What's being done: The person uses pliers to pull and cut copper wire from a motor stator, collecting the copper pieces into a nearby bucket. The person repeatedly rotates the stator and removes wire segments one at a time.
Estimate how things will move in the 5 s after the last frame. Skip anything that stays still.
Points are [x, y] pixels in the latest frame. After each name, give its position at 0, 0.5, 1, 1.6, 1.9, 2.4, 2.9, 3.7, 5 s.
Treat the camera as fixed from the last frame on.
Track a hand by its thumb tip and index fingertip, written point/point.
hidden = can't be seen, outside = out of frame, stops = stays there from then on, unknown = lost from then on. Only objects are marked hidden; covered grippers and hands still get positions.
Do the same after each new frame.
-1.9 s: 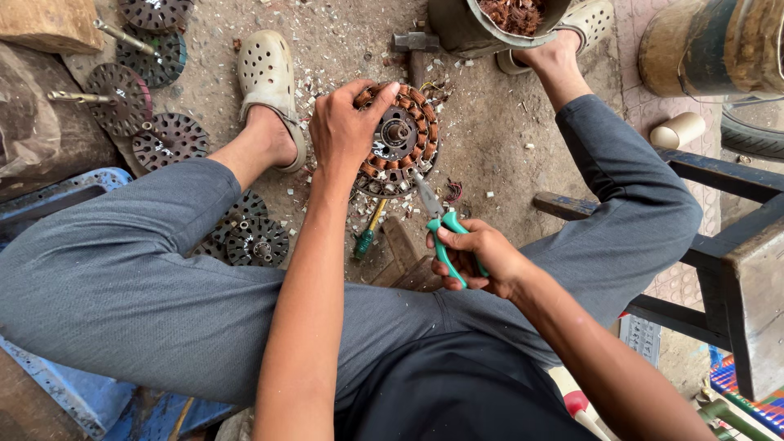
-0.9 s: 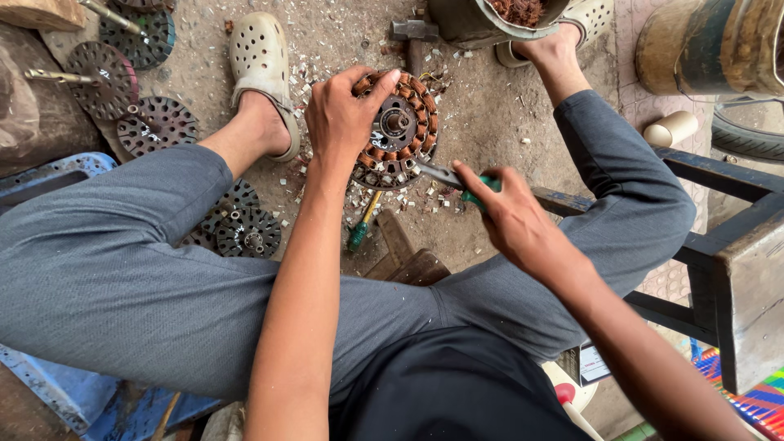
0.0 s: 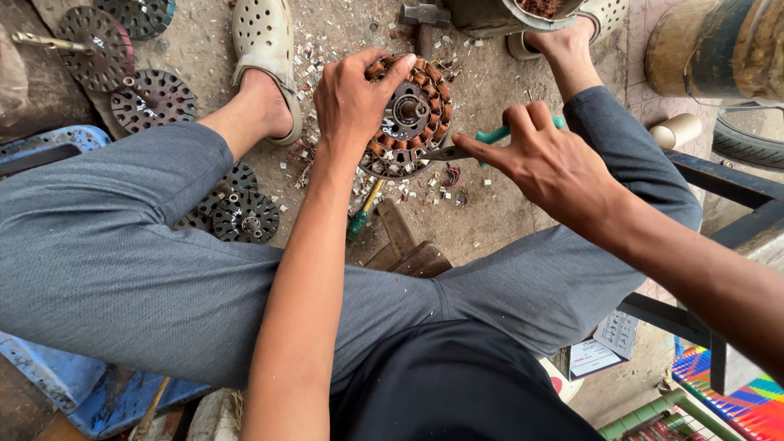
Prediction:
green-handled needle-nose pliers: [478, 145] [478, 159] [479, 170] [451, 187] [440, 207] [430, 209] [447, 203] [446, 217] [461, 224]
left hand: [413, 62]/[383, 59] [411, 61]/[382, 58] [412, 65]/[379, 60] [414, 61]/[382, 54] [412, 65]/[384, 42] [411, 57]/[377, 27] [405, 54]/[375, 35] [407, 54]/[377, 38] [409, 57]/[381, 40]
right hand: [513, 152]/[454, 135] [491, 165]/[466, 140] [494, 181]/[466, 142] [440, 215]/[439, 159] [432, 222]/[434, 154] [410, 223]/[420, 161] [438, 221]/[444, 156] [458, 249]/[416, 209] [462, 222]/[436, 228]

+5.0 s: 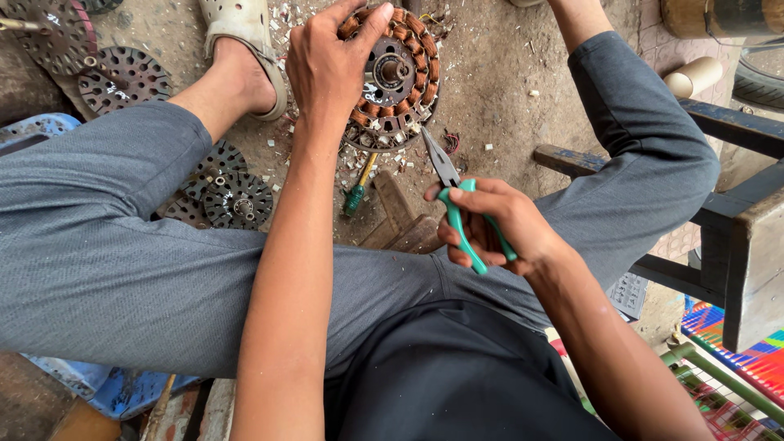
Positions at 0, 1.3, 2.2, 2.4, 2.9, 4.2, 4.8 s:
green-handled needle-nose pliers: [456, 192] [456, 170] [447, 133] [446, 139] [442, 138] [481, 219] [466, 153]
motor stator with copper coils: [391, 70] [390, 68] [390, 68] [391, 70] [395, 69] [388, 71] [375, 75]
left hand: [390, 12]/outside [388, 13]/[362, 1] [386, 16]/[359, 9] [392, 10]/outside [392, 13]/[359, 2] [387, 10]/[353, 5] [373, 12]/[348, 3]
right hand: [456, 190]/[430, 198] [446, 173]/[458, 187] [484, 151]/[492, 146] [481, 152]/[491, 161] [480, 166]/[470, 116] [493, 244]/[498, 235] [478, 182]/[465, 145]

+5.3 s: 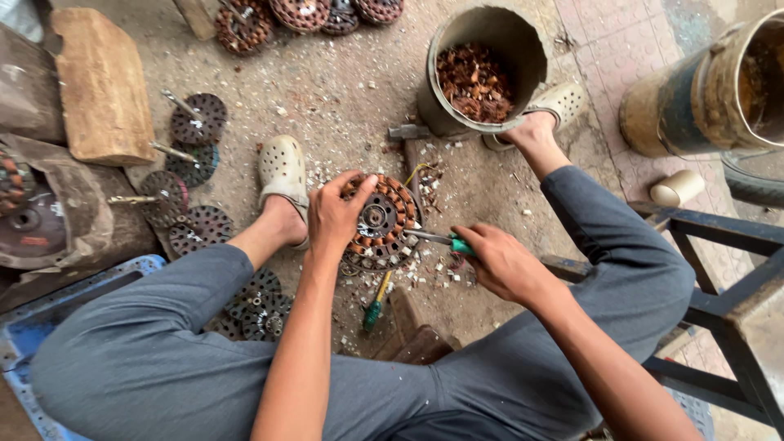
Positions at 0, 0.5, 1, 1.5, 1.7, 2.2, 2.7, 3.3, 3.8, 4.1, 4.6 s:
green-handled needle-nose pliers: [453, 244] [439, 242] [439, 278] [448, 241] [441, 248] [438, 259] [444, 239] [444, 250] [445, 232] [442, 242] [450, 259]
left hand: [377, 180]/[358, 173] [380, 189]/[363, 181] [393, 195]/[374, 185] [381, 176]/[364, 171] [373, 170]/[352, 182] [368, 176]/[346, 178] [370, 175]/[349, 179] [358, 167]/[350, 192] [357, 167]/[347, 180] [365, 170]/[347, 177] [362, 172]/[348, 180]
right hand: [475, 261]/[457, 227] [451, 251]/[436, 232] [438, 309]/[434, 302] [455, 258]/[459, 228] [439, 259]/[439, 277] [445, 273]/[443, 280] [470, 252]/[460, 217] [446, 259]/[436, 274] [464, 240]/[458, 204] [442, 262]/[451, 249] [456, 277]/[446, 288]

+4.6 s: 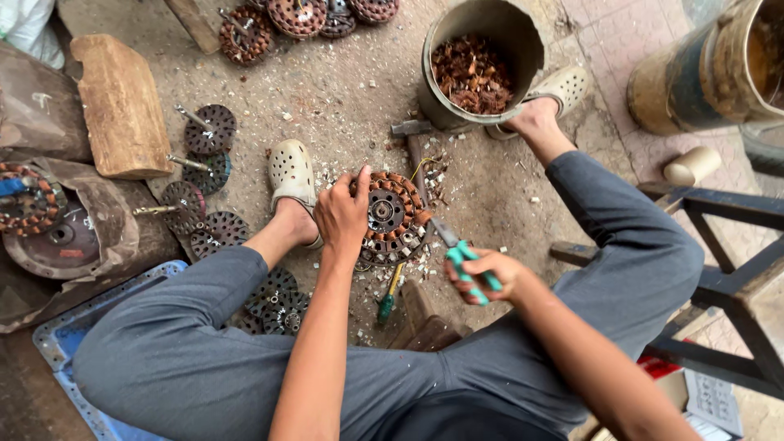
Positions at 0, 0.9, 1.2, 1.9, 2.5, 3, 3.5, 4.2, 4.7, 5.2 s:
green-handled needle-nose pliers: [459, 252] [508, 200] [460, 243] [450, 274] [451, 262] [447, 266] [439, 276] [443, 265] [438, 257] [441, 255]
right hand: [466, 270]/[457, 281] [504, 218]/[508, 207] [465, 265]/[455, 246] [458, 276]/[448, 284] [457, 261]/[439, 271] [446, 270]/[439, 283] [442, 276]/[427, 286] [438, 271]/[435, 279] [446, 287]/[419, 237] [450, 284]/[420, 237]

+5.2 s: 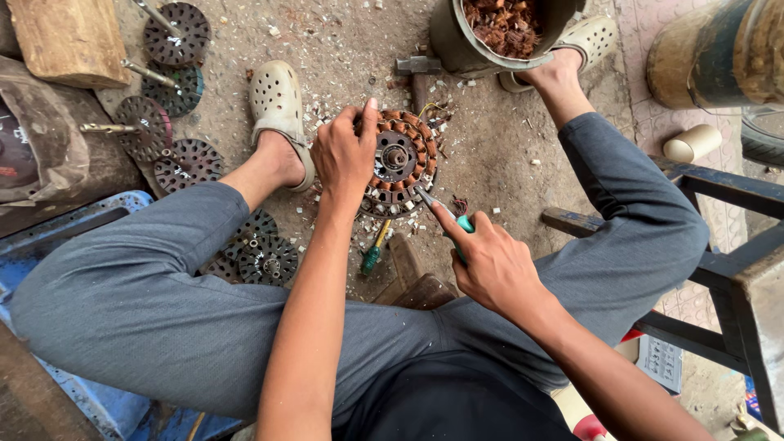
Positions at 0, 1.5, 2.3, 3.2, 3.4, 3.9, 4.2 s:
green-handled needle-nose pliers: [454, 223] hidden [485, 229] [440, 246] [446, 236] [447, 231] [444, 229]
left hand: [372, 102]/[367, 120] [381, 104]/[369, 114] [411, 154]/[400, 140] [407, 159]/[391, 145] [411, 165]/[400, 148] [421, 152]/[383, 99] [417, 148]/[380, 103]
right hand: [458, 254]/[434, 200] [431, 222]/[439, 226] [467, 254]/[486, 195] [453, 276]/[441, 230] [458, 258]/[445, 219] [477, 263]/[447, 203] [470, 257]/[443, 198]

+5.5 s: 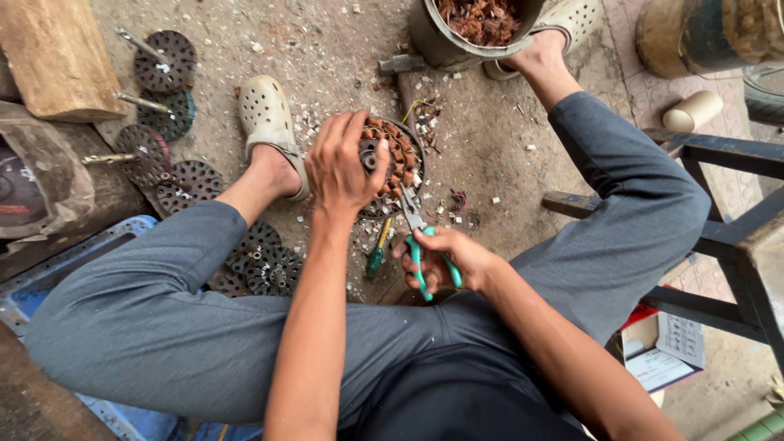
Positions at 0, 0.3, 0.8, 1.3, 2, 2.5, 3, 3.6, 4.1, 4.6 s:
green-handled needle-nose pliers: [420, 235] [430, 212] [426, 228] [433, 218] [450, 208] [491, 181] [506, 63] [442, 224] [427, 241] [436, 262]
small copper wire coil: hidden hidden [399, 181] [398, 188] [406, 193] [483, 130] outside hidden hidden hidden
right hand: [418, 233]/[403, 252] [425, 233]/[437, 218] [409, 244]/[417, 247] [430, 235]/[442, 232] [445, 226]/[448, 226] [487, 196]/[478, 192] [511, 89]/[528, 55] [452, 246]/[428, 225] [426, 248]/[417, 251] [438, 270]/[425, 273]

